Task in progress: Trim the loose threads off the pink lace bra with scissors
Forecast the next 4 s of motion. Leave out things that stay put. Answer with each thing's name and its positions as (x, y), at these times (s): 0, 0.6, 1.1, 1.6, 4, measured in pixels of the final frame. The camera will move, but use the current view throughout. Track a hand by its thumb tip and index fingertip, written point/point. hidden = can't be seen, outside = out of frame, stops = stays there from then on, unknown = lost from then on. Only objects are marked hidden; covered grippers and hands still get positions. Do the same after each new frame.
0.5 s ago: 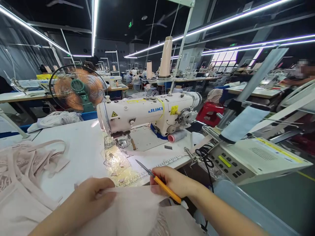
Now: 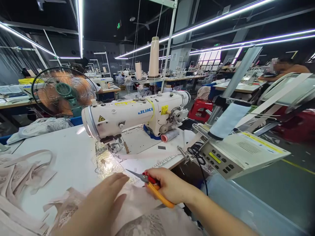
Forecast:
orange and red handled scissors: (150, 184) (162, 186) (160, 186) (159, 186) (178, 227)
pink lace bra: (133, 213) (135, 204) (130, 208) (132, 208) (122, 224)
left hand: (121, 193)/(128, 184) (139, 178)/(134, 187) (139, 177)/(134, 188) (139, 177)/(134, 186) outside/(164, 234)
right hand: (151, 192)/(154, 189) (160, 199)/(160, 198) unknown

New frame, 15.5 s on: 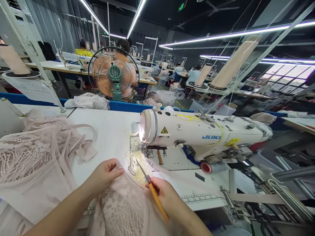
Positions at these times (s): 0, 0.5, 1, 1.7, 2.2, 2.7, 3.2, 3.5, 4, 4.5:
orange and red handled scissors: (151, 186) (169, 204) (174, 187) (180, 169) stops
pink lace bra: (125, 206) (118, 219) (121, 226) (109, 155) (120, 175) (121, 174) (119, 176) (116, 180) (112, 180) (111, 179)
left hand: (125, 169)/(118, 175) (115, 173)/(109, 177) (110, 178)/(106, 182) (75, 181)/(76, 182) (90, 215)/(98, 202) (126, 226)/(126, 204) (122, 229)/(123, 202) outside (116, 227)/(117, 202) (113, 229)/(116, 205)
right hand: (145, 191)/(152, 193) (178, 208)/(181, 207) unknown

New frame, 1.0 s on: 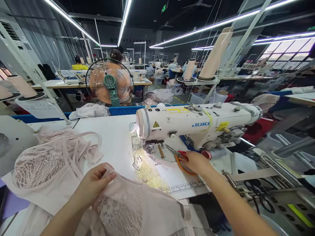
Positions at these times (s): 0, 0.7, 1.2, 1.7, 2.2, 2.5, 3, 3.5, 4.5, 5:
orange and red handled scissors: (178, 178) (181, 160) stops
pink lace bra: (129, 208) (111, 151) (125, 171) (127, 171) (124, 173) (122, 176) (119, 176) (118, 176) (117, 180) (119, 177)
left hand: (116, 171)/(113, 176) (87, 172)/(88, 172) (103, 206)/(108, 194) (137, 216)/(135, 197) (133, 218)/(131, 196) outside/(130, 225) (128, 217)/(126, 196) (125, 219)/(125, 199) (100, 227)/outside (97, 202)/(101, 201)

